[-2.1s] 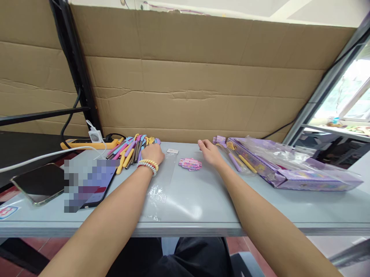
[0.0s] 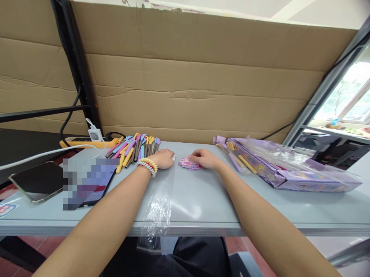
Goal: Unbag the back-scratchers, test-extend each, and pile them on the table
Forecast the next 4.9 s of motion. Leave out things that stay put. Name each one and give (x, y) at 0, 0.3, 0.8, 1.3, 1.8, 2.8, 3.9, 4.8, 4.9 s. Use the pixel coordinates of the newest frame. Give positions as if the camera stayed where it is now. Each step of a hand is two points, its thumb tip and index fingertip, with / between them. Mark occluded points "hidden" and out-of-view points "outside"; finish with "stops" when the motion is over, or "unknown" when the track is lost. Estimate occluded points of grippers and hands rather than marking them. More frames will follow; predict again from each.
clear plastic bag: (160, 199) (190, 204) (178, 208) (170, 211) (175, 208) (156, 208) (180, 212) (166, 212) (153, 212)
pink label card: (173, 157) (173, 158) (176, 159) (176, 159) (182, 157) (184, 152) (186, 162) (183, 161) (183, 161)
left hand: (169, 161)/(173, 158) (170, 164)/(173, 155) (179, 161)/(179, 162) (177, 160)/(177, 160) (182, 157)/(182, 157) (184, 144)/(186, 150) (186, 156)/(182, 158) (187, 148)/(177, 155) (187, 148)/(177, 155)
right hand: (188, 158)/(192, 161) (187, 157)/(192, 161) (189, 153)/(192, 158) (190, 149)/(192, 152) (185, 160)/(180, 154) (188, 148)/(192, 155) (183, 151)/(192, 159) (186, 156)/(186, 156) (186, 157)/(187, 157)

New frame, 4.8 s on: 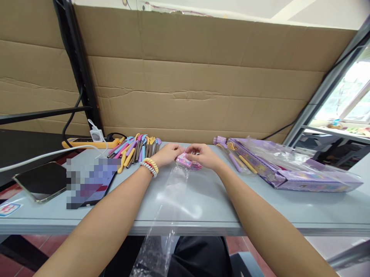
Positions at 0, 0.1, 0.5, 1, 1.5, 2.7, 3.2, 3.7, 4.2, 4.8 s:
clear plastic bag: (166, 212) (154, 212) (152, 212) (154, 211) (153, 211) (164, 205) (164, 206) (164, 206) (157, 207) (173, 200)
pink label card: (184, 161) (183, 161) (184, 162) (187, 157) (200, 140) (191, 161) stops
left hand: (187, 149)/(178, 155) (187, 149)/(177, 155) (190, 150)/(181, 156) (193, 165)/(193, 162) (190, 165)/(186, 161) (188, 156)/(184, 154) (188, 157)/(183, 155) (188, 157)/(184, 156) (191, 152)/(184, 160) (189, 167)/(179, 170)
right hand: (186, 156)/(186, 156) (186, 157)/(188, 157) (185, 159)/(188, 160) (189, 152)/(192, 153) (204, 136)/(206, 140) (196, 159)/(199, 160) (198, 162)/(199, 160) (194, 141)/(193, 149) (187, 154)/(191, 158) (191, 145)/(196, 154)

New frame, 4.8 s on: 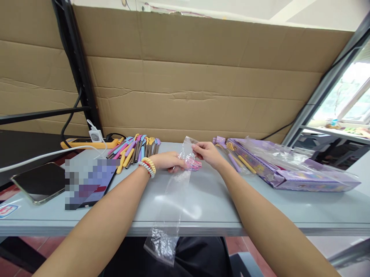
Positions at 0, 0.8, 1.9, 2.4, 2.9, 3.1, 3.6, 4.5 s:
clear plastic bag: (173, 200) (183, 147) hidden hidden hidden hidden hidden hidden
left hand: (189, 167)/(178, 171) (174, 142)/(173, 146) (170, 148)/(173, 146) (175, 153)/(179, 150) (175, 154)/(179, 152) (174, 155)/(177, 154) (179, 158)/(173, 158) (162, 153)/(165, 150)
right hand: (190, 145)/(195, 154) (207, 133)/(208, 143) (199, 141)/(202, 143) (227, 143)/(247, 133) (217, 146)/(218, 147) (216, 150)/(218, 150) (212, 152)/(214, 154) (208, 152)/(209, 152)

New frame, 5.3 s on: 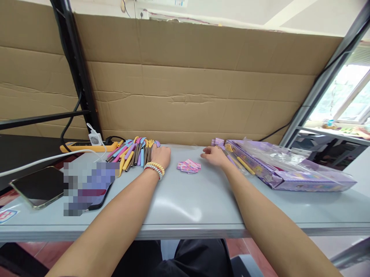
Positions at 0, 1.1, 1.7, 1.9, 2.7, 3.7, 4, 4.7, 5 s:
clear plastic bag: hidden (182, 143) (260, 131) (250, 136) hidden (283, 154) hidden hidden hidden
purple back-scratcher: (231, 159) (231, 159) (231, 159) (231, 159) (231, 159) (231, 159) (229, 159) (226, 157) (229, 149)
clear plastic bag with purple label: hidden hidden (227, 155) (227, 155) (227, 155) (227, 155) (226, 154) (224, 152) (225, 143)
left hand: (167, 153)/(166, 156) (169, 135)/(169, 135) (172, 146)/(169, 141) (173, 149)/(171, 144) (175, 152)/(172, 148) (177, 156)/(174, 151) (183, 159)/(179, 153) (197, 176)/(193, 165) (197, 170)/(192, 160)
right hand: (202, 155)/(202, 152) (193, 153)/(193, 149) (250, 135)/(254, 130) (241, 138)/(241, 134) unknown

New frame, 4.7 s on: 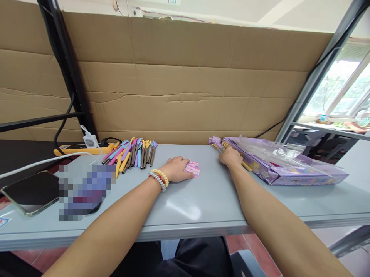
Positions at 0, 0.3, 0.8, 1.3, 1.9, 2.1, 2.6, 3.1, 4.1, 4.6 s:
purple back-scratcher: (224, 155) (226, 147) (188, 146) (186, 149) (187, 143) (190, 133) (178, 141) (174, 140) (170, 137) (170, 137)
clear plastic bag with purple label: (221, 150) (222, 141) (184, 145) (182, 149) (182, 143) (186, 130) (170, 139) (164, 136) (161, 133) (161, 132)
left hand: (195, 175)/(191, 164) (195, 168)/(190, 159) (176, 153)/(171, 137) (174, 150)/(171, 148) (167, 140)/(164, 141) (163, 136)/(149, 130) (179, 135)/(180, 145) (178, 137)/(177, 143) (172, 133)/(173, 140) (173, 134)/(174, 140)
right hand: (222, 156)/(226, 150) (223, 148)/(225, 143) (201, 150)/(192, 146) (199, 151)/(191, 147) (198, 147)/(200, 148) (200, 140)/(202, 144) (190, 146)/(191, 146) (188, 149)/(189, 141) (192, 152)/(192, 150) (192, 151)/(192, 152)

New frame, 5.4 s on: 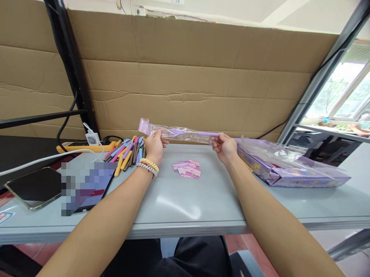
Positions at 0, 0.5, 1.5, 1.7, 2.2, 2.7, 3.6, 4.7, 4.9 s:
purple back-scratcher: (194, 132) (216, 129) (208, 126) (211, 129) (227, 137) (215, 141) (203, 139) (209, 137) (218, 137)
clear plastic bag with purple label: (175, 133) (160, 129) hidden hidden (157, 156) stops
left hand: (161, 130)/(163, 132) (146, 128)/(149, 129) (166, 142)/(171, 151) (167, 140)/(172, 154) (190, 148)/(186, 150) (191, 150)/(192, 154) (193, 149)/(192, 152) (198, 147)/(194, 152) (199, 150)/(195, 155)
right hand: (218, 131)/(218, 136) (235, 135)/(237, 138) (204, 150)/(205, 141) (205, 149)/(209, 143) (205, 135)/(204, 146) (204, 134)/(200, 145) (205, 129)/(202, 139) (213, 128)/(215, 134) (226, 123)/(227, 132)

